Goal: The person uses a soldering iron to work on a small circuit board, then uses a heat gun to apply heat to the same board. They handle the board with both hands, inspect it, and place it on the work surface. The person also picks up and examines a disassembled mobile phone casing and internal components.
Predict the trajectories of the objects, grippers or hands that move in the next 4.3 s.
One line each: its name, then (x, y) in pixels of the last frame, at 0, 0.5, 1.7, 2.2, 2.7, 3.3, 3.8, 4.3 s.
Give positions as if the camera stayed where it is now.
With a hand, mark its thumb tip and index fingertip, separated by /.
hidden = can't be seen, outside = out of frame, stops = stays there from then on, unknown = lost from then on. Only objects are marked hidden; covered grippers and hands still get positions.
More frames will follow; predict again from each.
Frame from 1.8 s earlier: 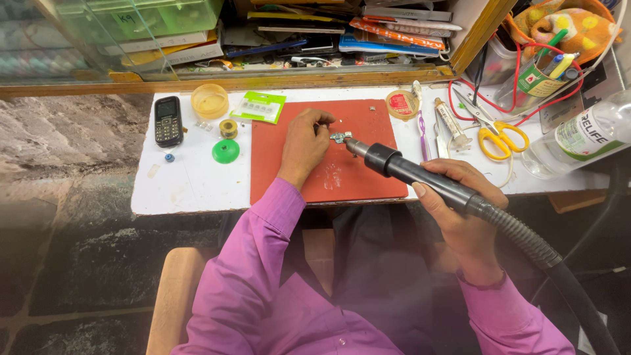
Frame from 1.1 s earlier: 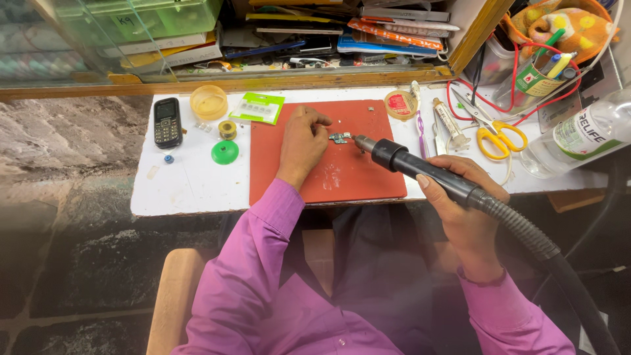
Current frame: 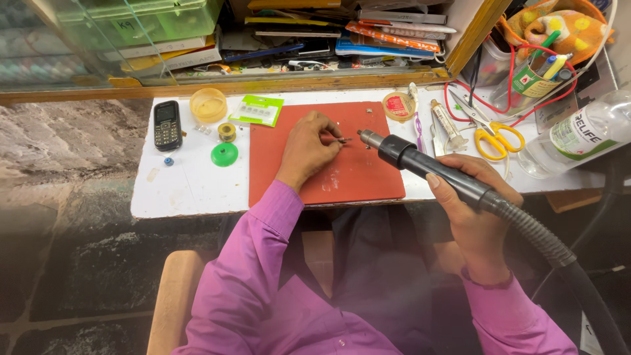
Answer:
black heat gun with hose: (432, 170) (437, 174) (418, 181) (453, 181) (618, 154) outside outside hidden
left hand: (339, 144)/(336, 138) (339, 151)/(338, 143) (319, 130)/(324, 117) (320, 130)/(325, 119) (317, 131)/(326, 119) (317, 132)/(324, 121) (325, 130)/(333, 119) (317, 259)/(320, 254)
right hand: (433, 176)/(445, 161) (438, 179)/(450, 164) (420, 190)/(429, 172) (462, 190)/(471, 177) outside outside outside outside

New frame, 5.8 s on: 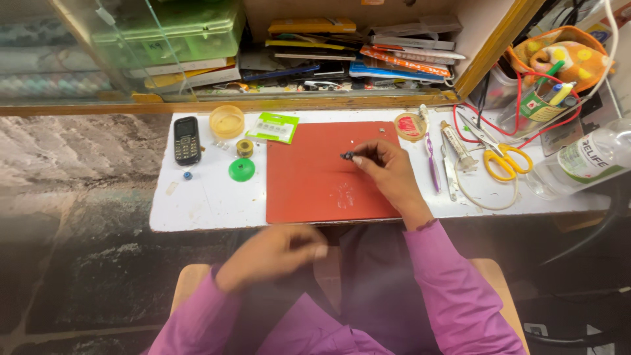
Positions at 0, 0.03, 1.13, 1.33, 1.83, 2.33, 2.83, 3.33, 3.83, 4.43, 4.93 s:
small circuit board: (349, 156) (348, 153) (339, 146) (339, 145) (338, 146) (340, 150) (341, 152) (346, 150) (345, 151) (330, 141) (332, 146)
tiny metal connector: (382, 130) (382, 130) (382, 130) (382, 130) (382, 130) (382, 130) (382, 130) (382, 130) (382, 130) (383, 132) (362, 147)
left hand: (317, 247)/(315, 243) (322, 236)/(322, 230) (331, 153)/(329, 147) (332, 153)/(328, 146) (331, 153)/(328, 146) (332, 149)/(330, 148) (332, 146)/(329, 150) (335, 151)/(334, 149) (334, 152)/(334, 147) (331, 151)/(329, 150) (336, 153)/(327, 146)
right hand: (357, 160)/(355, 152) (356, 158)/(355, 149) (353, 162)/(355, 132) (356, 161)/(357, 131) (351, 162)/(353, 137) (354, 155)/(351, 144) (353, 157)/(353, 147) (359, 151)/(359, 144) (358, 154)/(358, 147) (384, 134)/(385, 130) (368, 150)/(366, 145)

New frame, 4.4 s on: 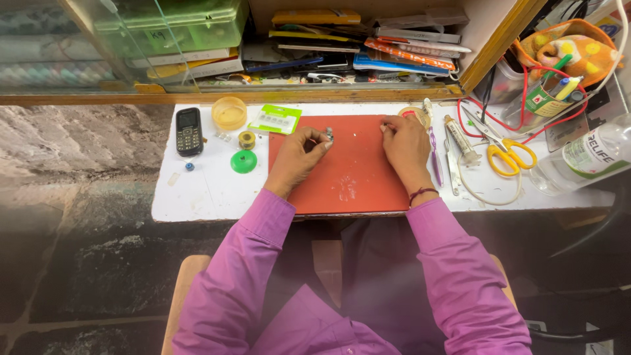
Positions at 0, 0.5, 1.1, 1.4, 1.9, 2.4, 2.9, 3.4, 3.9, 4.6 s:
small circuit board: (328, 134) (330, 139) (338, 148) (340, 150) (340, 150) (340, 150) (340, 145) stops
tiny metal connector: (383, 125) (361, 141) (361, 148) (359, 149) (358, 150) (358, 151) (359, 148) (358, 150) (359, 150) (373, 140)
right hand: (384, 127)/(384, 123) (366, 143)/(365, 138) (364, 152)/(362, 144) (363, 153)/(359, 144) (361, 153)/(359, 143) (362, 154)/(360, 145) (363, 151)/(363, 142) (362, 153)/(361, 146) (362, 153)/(363, 144) (375, 143)/(377, 139)

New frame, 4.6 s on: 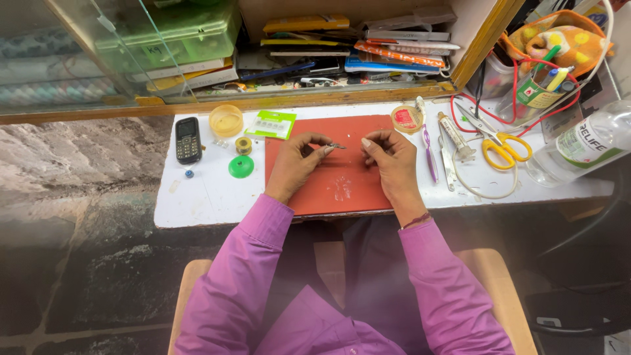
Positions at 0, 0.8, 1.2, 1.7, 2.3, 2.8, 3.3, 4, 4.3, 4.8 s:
small circuit board: (335, 146) (336, 150) (333, 155) (332, 157) (330, 155) (329, 154) (338, 145) (343, 143) (317, 155) (176, 212)
left hand: (329, 150)/(329, 144) (329, 150)/(329, 149) (329, 153)/(328, 152) (327, 154)/(325, 155) (322, 149)/(325, 154) (321, 149)/(324, 154) (320, 142)/(324, 141) (305, 273)/(307, 262) (307, 262)/(306, 257) (306, 258)/(307, 254)
right hand: (366, 143)/(368, 139) outside outside (391, 163)/(390, 156) (371, 171)/(374, 164) (336, 164)/(334, 146) (341, 154)/(344, 140) (346, 153)/(351, 141) (321, 162)/(325, 151) (176, 221)/(181, 209)

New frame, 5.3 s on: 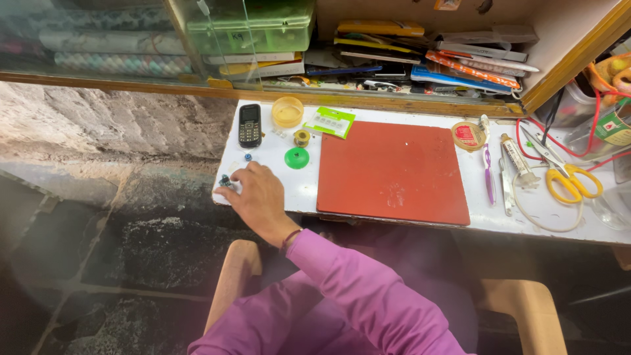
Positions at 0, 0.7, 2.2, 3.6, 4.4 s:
small circuit board: (227, 182) (210, 185) hidden hidden hidden
black phone front cover with keypad: (250, 125) (250, 125) (250, 125) (250, 125) (239, 99)
left hand: (342, 261)/(344, 254) (342, 263)/(344, 252) (327, 272)/(324, 267) (339, 264)/(345, 245) (351, 262)/(356, 235)
right hand: (218, 189)/(235, 180) (205, 201)/(213, 195) outside (267, 163)/(272, 153) (244, 118)/(254, 100)

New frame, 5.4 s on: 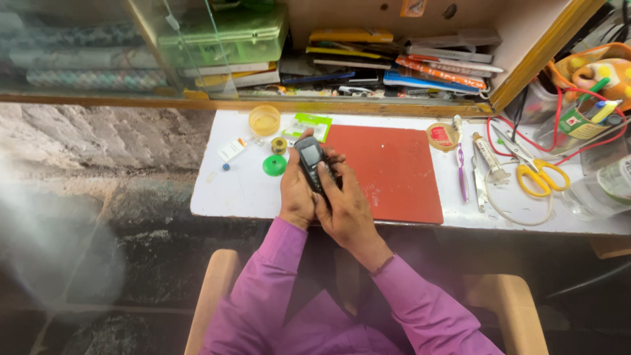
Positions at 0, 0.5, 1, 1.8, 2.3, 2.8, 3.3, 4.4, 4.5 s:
black phone front cover with keypad: (314, 165) (314, 167) (341, 159) (455, 150) (443, 152) stops
black phone rear housing: hidden hidden (316, 173) (316, 170) (307, 167) (341, 158) (467, 145) (447, 146) (447, 147)
blue phone main board: hidden hidden (317, 170) (308, 161) (313, 165) (318, 170) (320, 168) (345, 156) (346, 158)
left hand: (290, 147)/(311, 130) (293, 146)/(309, 130) (293, 146)/(312, 128) (311, 145)/(310, 137) (284, 144)/(308, 127) (287, 143)/(319, 126) (293, 142)/(326, 131) (328, 132)/(326, 130) (330, 132)/(328, 130)
right hand: (316, 196)/(322, 165) (325, 198)/(325, 170) (357, 177)/(349, 157) (463, 162)/(478, 151) (314, 203)/(325, 177) (361, 174)/(345, 169) (484, 158)/(475, 154) (445, 164)/(455, 160) (438, 165)/(453, 161)

